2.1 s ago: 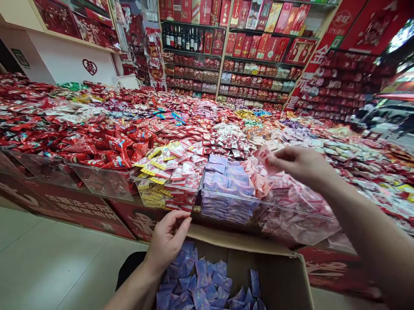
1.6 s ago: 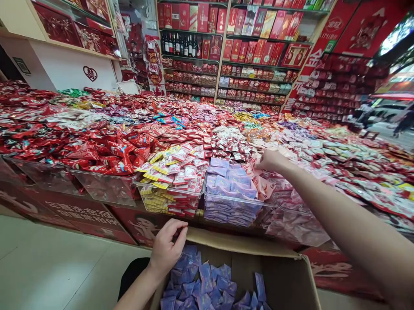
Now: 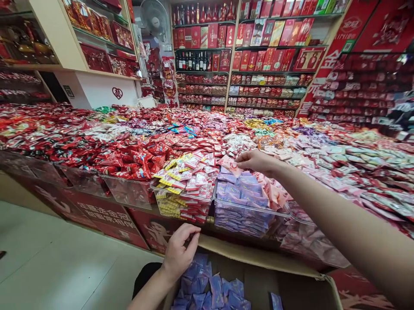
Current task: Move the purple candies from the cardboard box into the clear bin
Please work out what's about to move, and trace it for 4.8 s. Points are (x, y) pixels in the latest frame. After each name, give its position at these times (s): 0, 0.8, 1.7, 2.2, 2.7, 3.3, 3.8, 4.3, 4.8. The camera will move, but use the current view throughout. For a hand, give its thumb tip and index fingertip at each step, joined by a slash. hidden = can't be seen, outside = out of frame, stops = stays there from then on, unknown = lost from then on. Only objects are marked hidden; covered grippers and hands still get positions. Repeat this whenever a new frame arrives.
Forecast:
pink candy packet with red print: (230, 165) (246, 173) (244, 178) (254, 181) (254, 183) (234, 196) stops
pink candy packet with red print: hidden hidden hidden hidden hidden hidden (270, 188) (250, 164) (230, 182)
left hand: (197, 235)/(202, 232) (230, 187)/(233, 187) (223, 193)/(224, 193) (232, 189)/(235, 185) (226, 187)/(228, 186) (233, 194)/(233, 192) (232, 195)/(237, 190) (228, 187)/(234, 174) (227, 191)/(228, 185)
right hand: (235, 167)/(235, 166) (255, 174)/(252, 173) (252, 178)/(248, 177) (262, 180)/(260, 178) (262, 183)/(260, 183) (243, 189)/(238, 190) (269, 195)/(277, 196) (254, 167)/(255, 170) (234, 179)/(231, 182)

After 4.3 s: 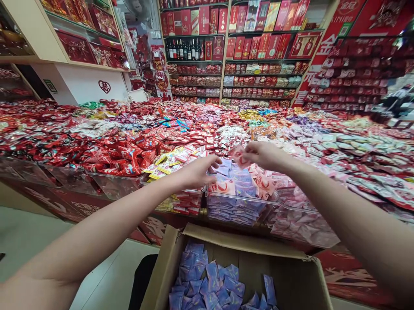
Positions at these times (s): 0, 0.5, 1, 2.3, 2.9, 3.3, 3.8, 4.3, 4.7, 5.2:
pink candy packet with red print: (239, 156) (220, 174) (222, 179) hidden (222, 177) stops
pink candy packet with red print: hidden hidden hidden (254, 159) (220, 169) (220, 169) (224, 171) stops
pink candy packet with red print: hidden hidden hidden hidden hidden hidden hidden (256, 170) (260, 162) (227, 161)
left hand: (217, 179)/(223, 166) (216, 183)/(218, 177) (217, 187)/(220, 176) (228, 193)/(225, 190) (209, 165)/(215, 165) (211, 166)/(216, 165) (215, 166)/(218, 166) (223, 169)/(221, 175) (217, 168)/(219, 172) (217, 169)/(221, 170)
right hand: (243, 159)/(245, 162) (224, 171)/(222, 174) (234, 181)/(225, 177) (256, 153)/(257, 157) (218, 164)/(216, 166) (220, 171)/(218, 167) (228, 164)/(227, 164) (255, 180)/(261, 174) (256, 156)/(263, 158) (225, 154)/(224, 156)

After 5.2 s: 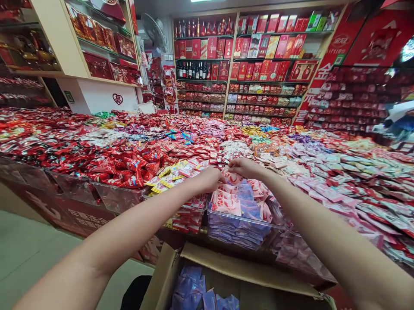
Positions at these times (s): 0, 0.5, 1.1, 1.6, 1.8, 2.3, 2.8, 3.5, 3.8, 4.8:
pink candy packet with red print: (232, 177) (227, 185) (227, 184) (227, 185) (227, 186) (227, 186) (227, 186) hidden hidden hidden
pink candy packet with red print: hidden hidden hidden hidden (252, 177) (255, 170) (226, 175) (227, 184) stops
left hand: (222, 185)/(225, 186) (222, 177)/(224, 176) (221, 180)/(223, 179) (221, 182)/(224, 182) (220, 182)/(224, 183) (220, 182)/(224, 183) (220, 173)/(226, 170) (223, 180)/(226, 180) (223, 181)/(225, 183) (220, 179)/(221, 180)
right hand: (230, 170)/(229, 172) (227, 176)/(226, 178) (256, 183)/(257, 181) (244, 166)/(239, 167) (259, 182)/(252, 177) (258, 174)/(258, 168) (231, 177)/(226, 177) (233, 180)/(233, 181) (261, 180)/(263, 182) (254, 187)/(255, 180)

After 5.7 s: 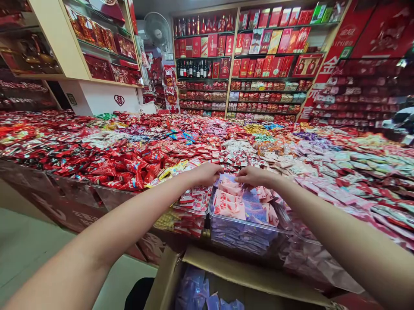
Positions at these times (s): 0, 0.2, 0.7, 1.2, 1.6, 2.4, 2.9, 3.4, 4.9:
purple candy packet: (228, 178) (228, 178) (228, 178) (228, 178) (231, 170) (255, 192) (252, 185) (251, 192) (252, 187)
left hand: (218, 177)/(223, 176) (217, 182)/(221, 178) (217, 184)/(226, 179) (217, 179)/(223, 170) (223, 171)/(225, 171) (240, 185)/(231, 186) (242, 188)/(231, 189) (237, 190)/(232, 188) (225, 182)/(230, 179)
right hand: (234, 181)/(237, 184) (232, 182)/(238, 185) (230, 180)/(235, 185) (234, 178)/(235, 182) (234, 176)/(235, 176) (267, 193)/(260, 192) (261, 184)/(257, 183) (265, 200)/(264, 202) (267, 188)/(264, 187)

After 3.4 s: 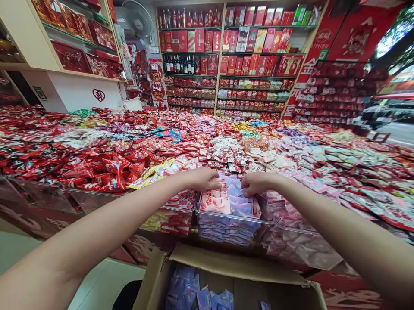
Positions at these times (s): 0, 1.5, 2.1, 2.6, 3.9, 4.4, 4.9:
pink candy packet with red print: hidden hidden (244, 159) (224, 165) (226, 172) (223, 175) (216, 174)
purple candy packet: hidden hidden hidden hidden (216, 177) (212, 171) (210, 158)
left hand: (222, 186)/(218, 184) (212, 179)/(217, 175) (212, 176)/(216, 178) (215, 180)/(218, 183) (210, 186)/(210, 184) (207, 171)/(210, 167) (206, 159)/(208, 158)
right hand: (249, 194)/(248, 196) (252, 183)/(249, 182) (247, 151)/(245, 153) (220, 159)/(216, 158) (228, 170)/(223, 165) (226, 180)/(223, 173) (218, 175)/(214, 168)

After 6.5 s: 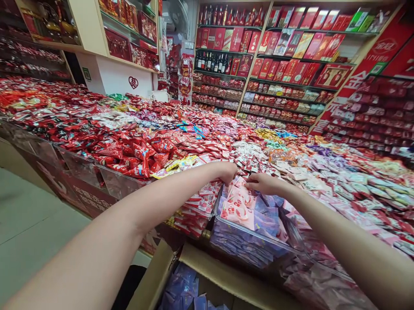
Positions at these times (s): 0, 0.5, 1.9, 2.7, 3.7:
pink candy packet with red print: hidden hidden (269, 177) (256, 172) (246, 182)
left hand: (227, 185)/(234, 182) (231, 175)/(230, 175) (239, 184)/(234, 186) (236, 183)/(232, 188) (238, 184)/(242, 176)
right hand: (246, 186)/(248, 189) (249, 190)/(247, 182) (268, 175)/(276, 180) (262, 179)/(264, 178) (249, 181)/(253, 185)

